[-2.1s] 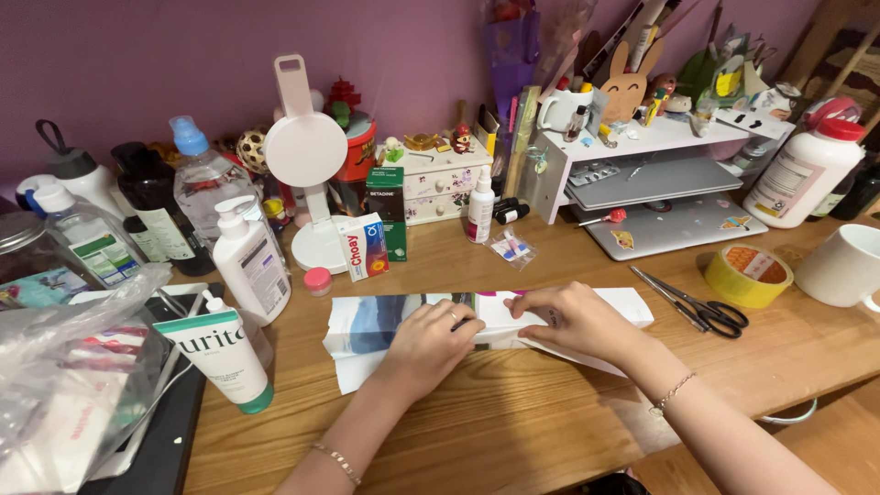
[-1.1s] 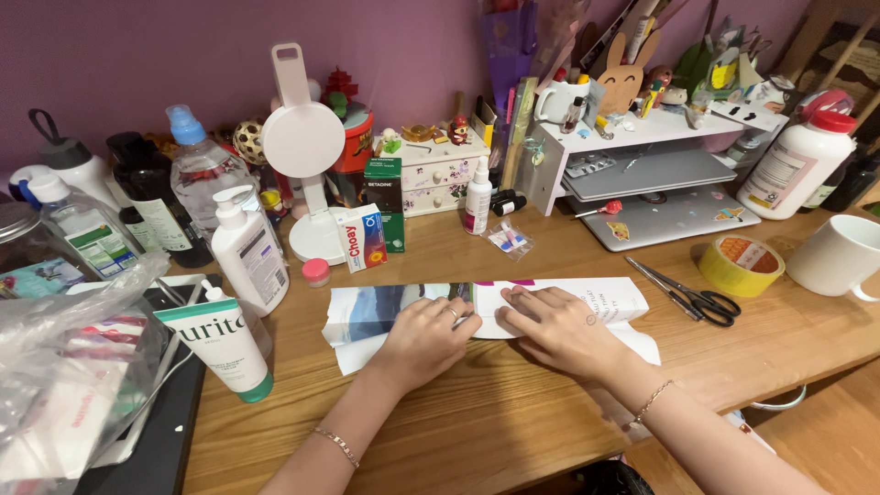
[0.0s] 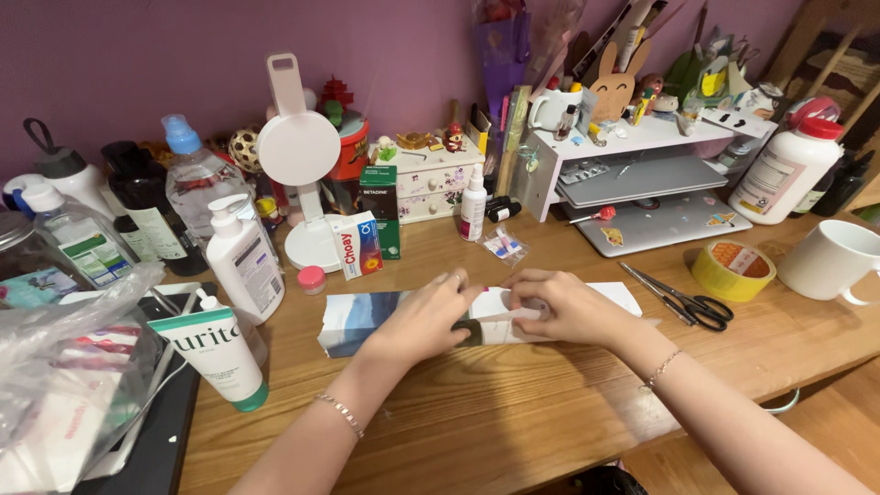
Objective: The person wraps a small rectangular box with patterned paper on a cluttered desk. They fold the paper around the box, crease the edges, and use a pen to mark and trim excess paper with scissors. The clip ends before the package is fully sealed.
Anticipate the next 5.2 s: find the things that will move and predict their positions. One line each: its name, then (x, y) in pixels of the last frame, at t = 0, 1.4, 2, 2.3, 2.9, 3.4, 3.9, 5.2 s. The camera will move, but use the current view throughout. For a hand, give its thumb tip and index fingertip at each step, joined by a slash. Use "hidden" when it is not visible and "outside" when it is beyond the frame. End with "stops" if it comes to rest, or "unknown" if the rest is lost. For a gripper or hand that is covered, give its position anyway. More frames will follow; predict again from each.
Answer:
clear pen with black cap: (659, 294) (659, 294) (659, 294) (659, 294) (651, 288) (652, 299) (638, 269) (491, 281)
left hand: (463, 335)/(474, 293) (483, 324)/(490, 289) (485, 334)/(494, 285) (489, 336)/(507, 288) (490, 334)/(494, 292) (492, 336)/(492, 292) (500, 334)/(494, 291) (470, 278)/(488, 282)
right hand: (516, 328)/(517, 308) (516, 348)/(507, 332) (502, 360)/(496, 348) (507, 359)/(503, 351) (664, 309)/(666, 291) (654, 316)/(654, 306) (676, 293)/(675, 278) (542, 301)/(509, 294)

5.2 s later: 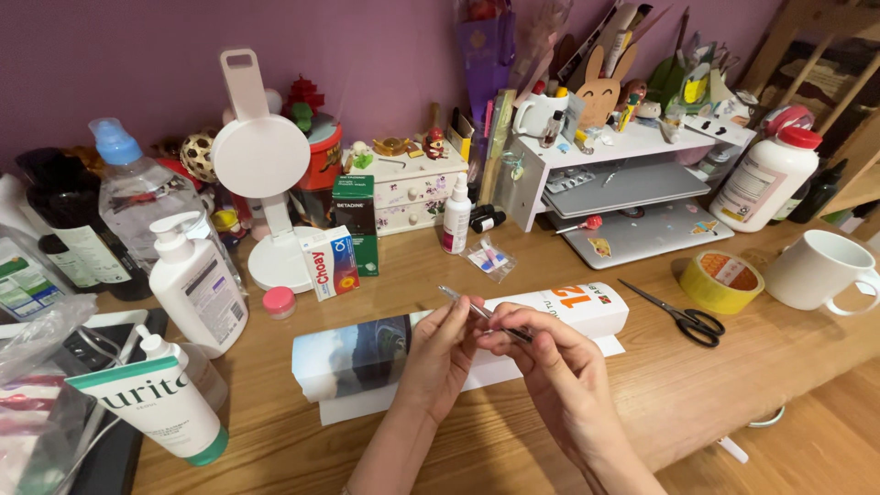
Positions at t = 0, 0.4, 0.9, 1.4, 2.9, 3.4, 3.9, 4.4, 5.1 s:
clear pen with black cap: (487, 315) (512, 315) (502, 352) (492, 385) (473, 387) (478, 382) (534, 364) (572, 356) (568, 355)
left hand: (458, 302)/(478, 305) (478, 307)/(498, 312) (471, 373)/(472, 310) (460, 363)/(467, 296) (468, 369)/(457, 314) (465, 365)/(457, 314) (462, 361)/(459, 311) stops
right hand: (543, 336)/(504, 325) (534, 343)/(533, 301) (532, 356)/(517, 360) (497, 392)/(495, 380) (472, 381)/(466, 375) (479, 378)/(473, 373) (530, 362)/(524, 360) (573, 352)/(568, 350) (567, 350)/(562, 347)

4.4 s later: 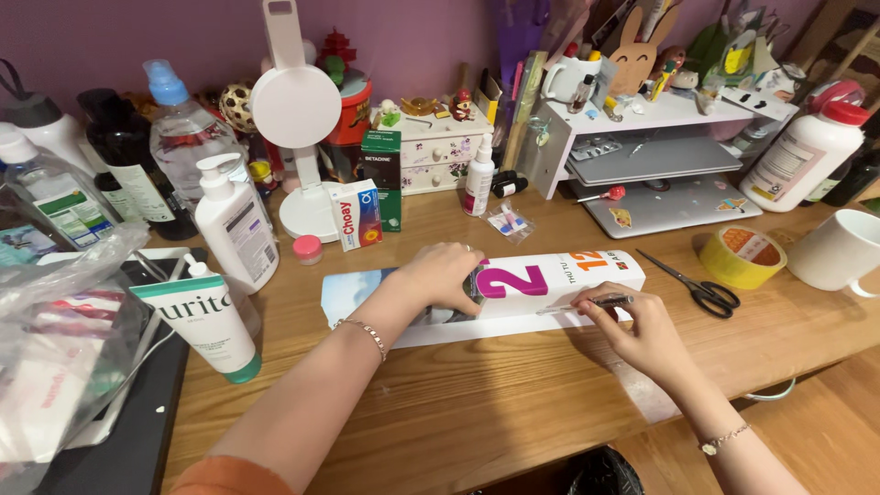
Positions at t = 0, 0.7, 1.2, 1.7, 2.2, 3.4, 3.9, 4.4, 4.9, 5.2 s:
clear pen with black cap: (584, 305) (580, 303) (596, 302) (656, 287) (676, 288) (672, 315) stops
left hand: (474, 312)/(475, 264) (473, 312)/(475, 263) (473, 311)/(477, 261) (472, 310)/(475, 262) (476, 311)/(479, 250) (477, 303)/(484, 254) (463, 273)/(453, 252) (466, 260)/(463, 237) (474, 336)/(473, 324) (463, 353)/(468, 329)
right hand: (585, 306)/(580, 305) (580, 303)/(575, 301) (596, 302)/(595, 303) (657, 274)/(641, 286) (674, 264)/(673, 284) (537, 338)/(529, 317) (523, 372)/(507, 316) (519, 360)/(511, 319) (517, 354)/(508, 321) (510, 356)/(504, 328)

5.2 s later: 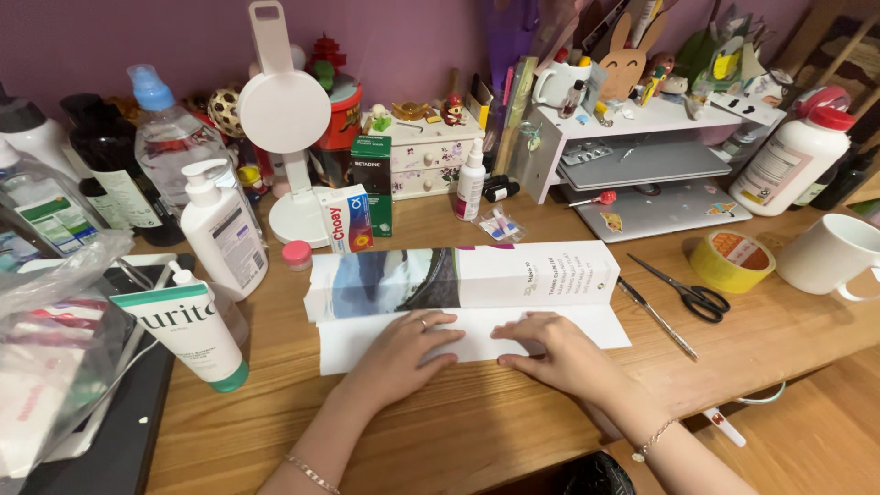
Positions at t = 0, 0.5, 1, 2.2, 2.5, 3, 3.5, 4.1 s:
left hand: (453, 359)/(459, 335) (406, 337)/(445, 316) (415, 334)/(450, 324) (456, 380)/(451, 348) (465, 375)/(457, 355) (471, 376)/(460, 354) (475, 364)/(468, 338) (474, 341)/(471, 333)
right hand: (500, 362)/(495, 334) (545, 315)/(532, 311) (694, 284)/(687, 271) (513, 374)/(506, 348) (507, 374)/(503, 348) (505, 371)/(502, 349) (505, 364)/(500, 338) (495, 344)/(494, 330)

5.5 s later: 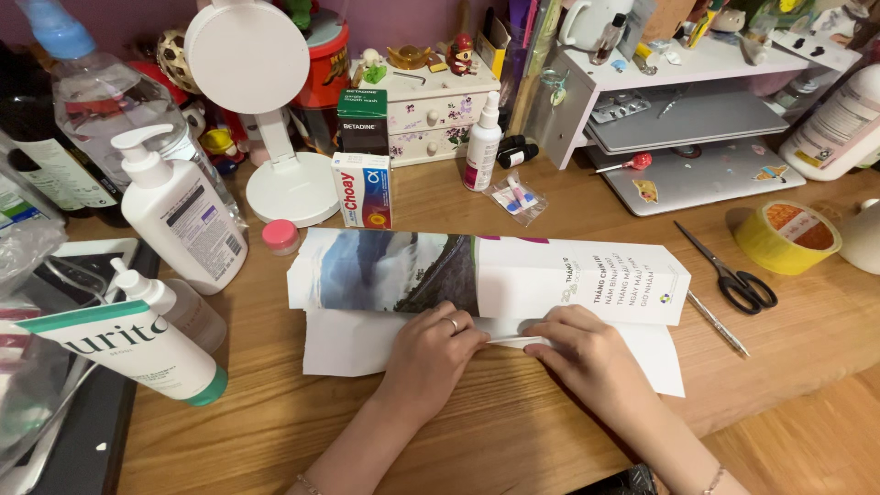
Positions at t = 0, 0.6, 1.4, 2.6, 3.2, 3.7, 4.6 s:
printed calendar paper sheet: (487, 302) (485, 303) (480, 299) (482, 291) (487, 288) (502, 282) (502, 274)
left hand: (481, 342)/(479, 340) (482, 346)/(481, 339) (482, 342)/(475, 335) (479, 344)/(475, 340) (479, 345)/(483, 340) (460, 350)/(455, 340) (441, 367)/(429, 330)
right hand: (530, 351)/(527, 332) (543, 345)/(547, 338) (661, 336)/(681, 337) (667, 367)/(667, 333) (540, 356)/(535, 333) (568, 352)/(559, 332) (535, 354)/(522, 333)

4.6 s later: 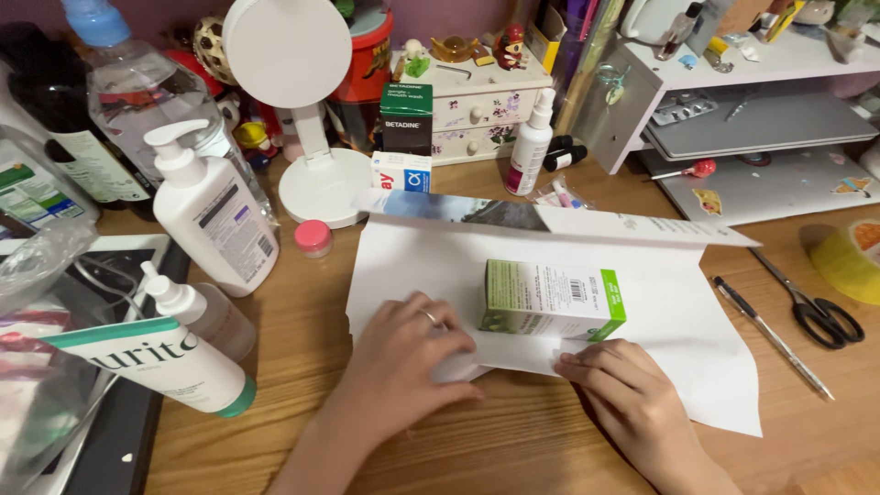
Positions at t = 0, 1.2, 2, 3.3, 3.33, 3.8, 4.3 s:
printed calendar paper sheet: (545, 296) (552, 320) (540, 304) (537, 311) (537, 311) (526, 314) (524, 314)
left hand: (473, 395)/(461, 352) (378, 386)/(366, 346) (482, 388)/(495, 370) (526, 390)/(533, 382) (526, 391)/(535, 381) (521, 401)/(534, 382) (521, 401)/(534, 384)
right hand: (577, 386)/(565, 363) (585, 397)/(580, 383) (592, 393)/(586, 371) (568, 400)/(567, 379) (568, 401)/(567, 379) (581, 399)/(583, 377) (590, 392)/(591, 379)

